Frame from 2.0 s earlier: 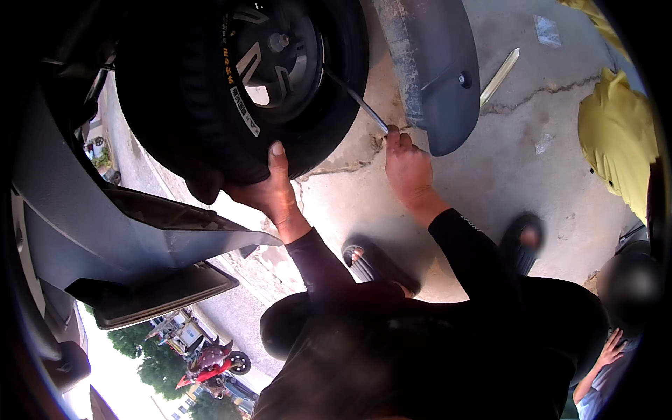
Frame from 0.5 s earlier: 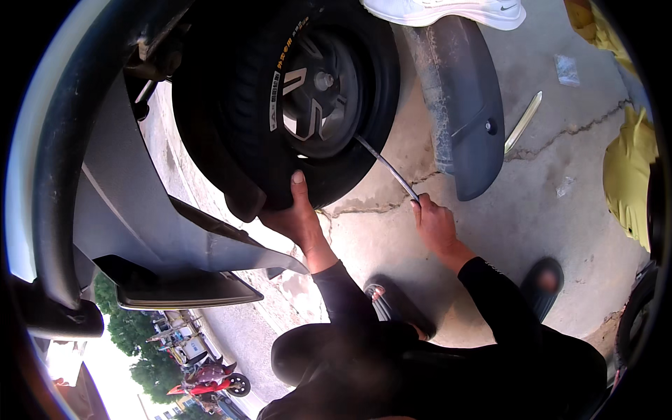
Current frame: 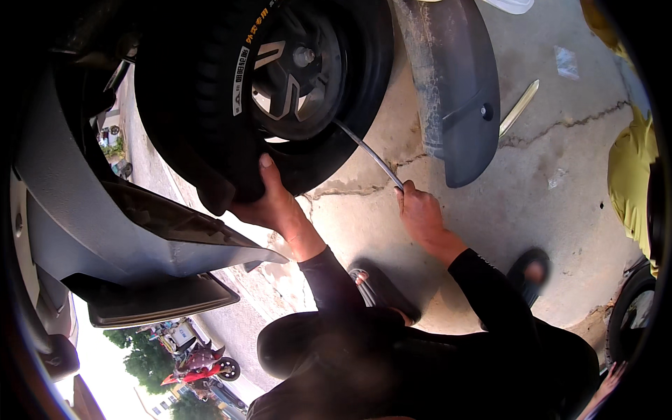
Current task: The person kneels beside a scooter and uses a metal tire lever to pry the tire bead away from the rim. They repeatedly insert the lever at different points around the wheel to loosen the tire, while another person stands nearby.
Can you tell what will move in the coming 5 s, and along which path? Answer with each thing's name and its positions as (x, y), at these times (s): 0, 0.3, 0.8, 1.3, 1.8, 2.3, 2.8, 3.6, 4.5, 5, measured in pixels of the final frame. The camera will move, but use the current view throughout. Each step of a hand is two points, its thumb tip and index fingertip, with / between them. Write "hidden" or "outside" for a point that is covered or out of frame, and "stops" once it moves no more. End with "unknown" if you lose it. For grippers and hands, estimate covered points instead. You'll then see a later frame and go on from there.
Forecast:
metal tire lever: (375, 156) (375, 161) (374, 158) (371, 155) (372, 167) (365, 172) (366, 165) (400, 177) hidden hidden
scooter wheel with black tire: (292, 71) (294, 75) (288, 68) (291, 70) (291, 75) (288, 75) (294, 71) (284, 78) (281, 100) (283, 101)
left hand: (264, 150)/(214, 166) (267, 150)/(216, 171) (262, 150)/(215, 175) (257, 145)/(213, 170) (276, 169)/(239, 179) (269, 160)/(226, 174) (302, 130)/(225, 188) (290, 127)/(235, 203) (281, 166)/(239, 186) (283, 159)/(239, 182)
right hand: (397, 190)/(407, 194) (395, 193)/(406, 198) (399, 188)/(411, 193) (397, 191)/(408, 196) (394, 203)/(406, 208) (387, 210)/(399, 215) (383, 200)/(394, 203) (414, 229)/(413, 226) (286, 22)/(295, 20) outside

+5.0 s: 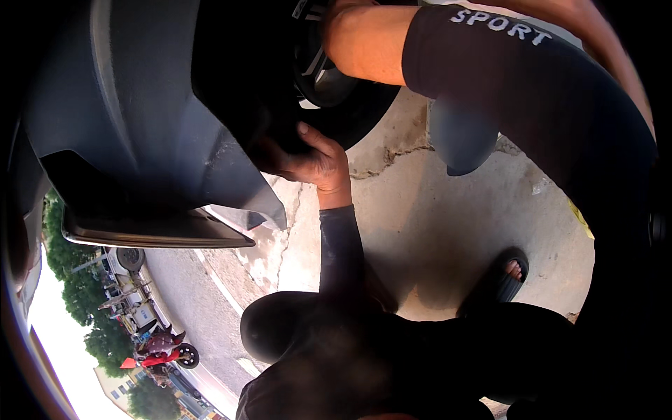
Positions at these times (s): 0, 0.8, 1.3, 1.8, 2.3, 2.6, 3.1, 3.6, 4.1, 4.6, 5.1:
metal tire lever: hidden hidden hidden hidden hidden (414, 57) (407, 90) (406, 92) (401, 97) (394, 103) (395, 100)
scooter wheel with black tire: (319, 65) (322, 47) (321, 48) (342, 54) (335, 53) (336, 43) (328, 47) (334, 44) stops
left hand: (304, 122)/(258, 134) (300, 125)/(258, 138) (301, 122)/(254, 137) (320, 121)/(270, 121) (313, 122)/(265, 118) (310, 119)/(258, 118) (305, 123)/(251, 120) (309, 121)/(248, 121) (306, 121)/(247, 119) (308, 120)/(248, 119) (309, 117)/(257, 109)
right hand: outside (378, 34)/(372, 30) (384, 26)/(383, 23) (389, 35)/(383, 32) (388, 31)/(388, 30) (450, 70)/(447, 68) (434, 123)/(434, 104) (426, 131)/(425, 105) (418, 140)/(420, 115) (409, 146)/(414, 122) (415, 148)/(417, 117)

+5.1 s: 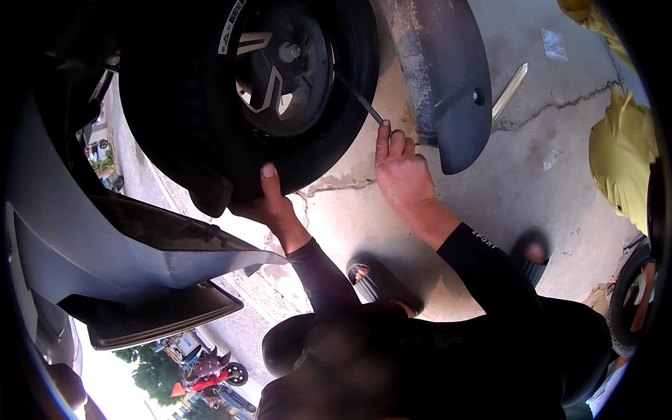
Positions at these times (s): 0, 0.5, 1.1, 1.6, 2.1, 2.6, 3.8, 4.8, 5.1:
metal tire lever: (365, 105) (371, 109) (374, 110) (368, 98) (378, 72) (374, 107) (381, 115) (358, 117) (350, 123)
scooter wheel with black tire: (278, 69) (272, 65) (267, 69) (267, 69) (276, 76) (266, 77) (275, 71) (265, 74) (265, 76)
left hand: (269, 162)/(224, 161) (265, 167)/(218, 165) (276, 169)/(219, 167) (260, 153)/(198, 159) (287, 143)/(218, 194) (264, 155)/(210, 178) (262, 149)/(224, 153) (265, 156)/(202, 174) (262, 158)/(204, 167)
right hand: (400, 151)/(393, 118) (393, 153)/(400, 136) (389, 148)/(398, 134) (401, 129)/(397, 118) (417, 75)/(416, 73) (410, 135)/(405, 116) (412, 151)/(414, 134) (373, 154)/(380, 146) (356, 157)/(364, 157)

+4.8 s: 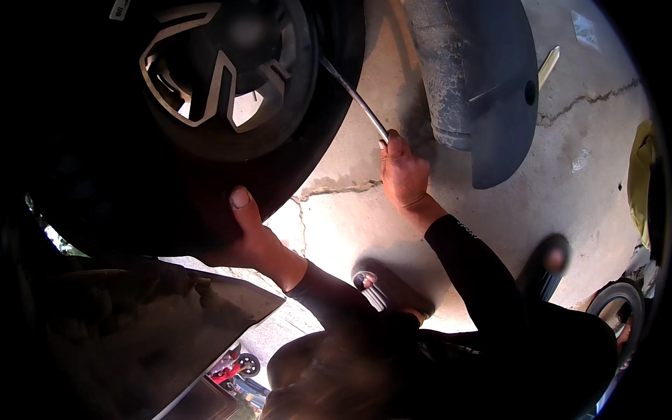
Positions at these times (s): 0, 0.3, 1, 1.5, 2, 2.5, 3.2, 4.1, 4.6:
metal tire lever: (361, 103) (351, 110) (350, 101) (350, 112) (352, 129) (388, 68) (349, 55) (334, 65) hidden
scooter wheel with black tire: (229, 63) (230, 66) (247, 52) (250, 47) (243, 48) (242, 66) (234, 67) (271, 41) (239, 58)
left hand: (237, 184)/(169, 205) (235, 183)/(169, 195) (265, 167)/(195, 190) (271, 155)/(206, 197) (241, 160)/(184, 193) (249, 166)/(187, 200) (246, 164)/(184, 201) (262, 148)/(205, 177) (258, 155)/(197, 184)
right hand: (381, 148)/(389, 139) (360, 151)/(369, 150) (354, 148)/(363, 149) (356, 158)/(366, 156) (384, 176)/(391, 171) (448, 116)/(446, 94) (450, 115)/(425, 83) (310, 134)/(329, 109) (310, 99)/(317, 95)

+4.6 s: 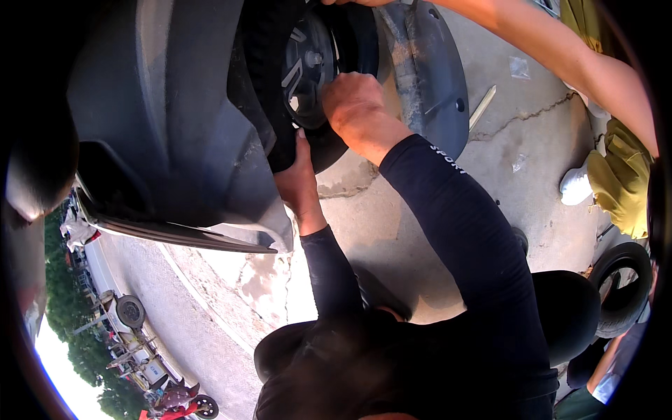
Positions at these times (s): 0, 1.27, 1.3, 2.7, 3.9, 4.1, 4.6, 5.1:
metal tire lever: hidden (365, 46) (364, 46) (381, 47) outside outside outside (391, 1)
left hand: (303, 127)/(245, 143) (300, 131)/(242, 145) (300, 132)/(242, 147) (275, 135)/(235, 138) (276, 138)/(231, 139) (275, 137)/(231, 140) (282, 135)/(236, 138) (269, 138)/(228, 141)
right hand: (336, 106)/(339, 106) (396, 32)/(386, 29) (397, 33)/(386, 29) (408, 44)/(408, 39) (509, 22)/outside (491, 10)/outside outside (421, 27)/(405, 6)

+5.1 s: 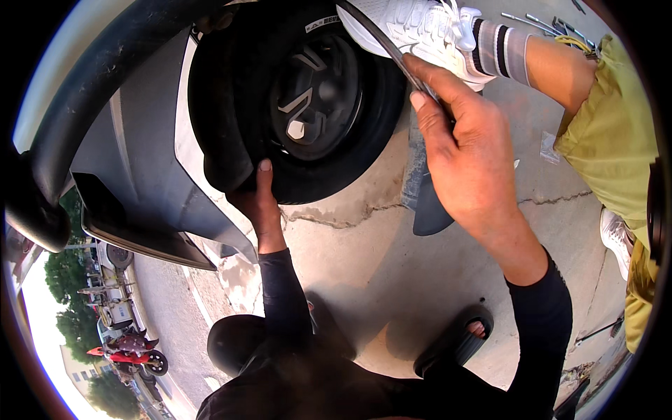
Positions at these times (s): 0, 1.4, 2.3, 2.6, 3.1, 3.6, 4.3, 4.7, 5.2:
metal tire lever: (395, 52) (377, 124) (391, 165) (389, 167) (376, 186) (347, 186) (342, 201) (351, 198) (371, 187)
scooter wheel with black tire: (317, 97) (331, 102) (330, 100) (326, 101) (323, 101) (325, 95) stops
left hand: (266, 157)/(233, 147) (299, 158)/(239, 168) (299, 157)/(242, 159) (297, 154)/(245, 151) (292, 154)/(243, 148) (284, 148)/(237, 141) (276, 142)/(245, 138) (294, 157)/(240, 160) (292, 155)/(241, 156)
right hand: (420, 87)/(412, 60) (400, 114)/(402, 113) (412, 198)/(421, 200) (405, 194)/(417, 201) (386, 226)/(394, 233) (337, 220)/(341, 228) (338, 238)/(343, 249) (359, 237)/(368, 247) (398, 215)/(410, 219)

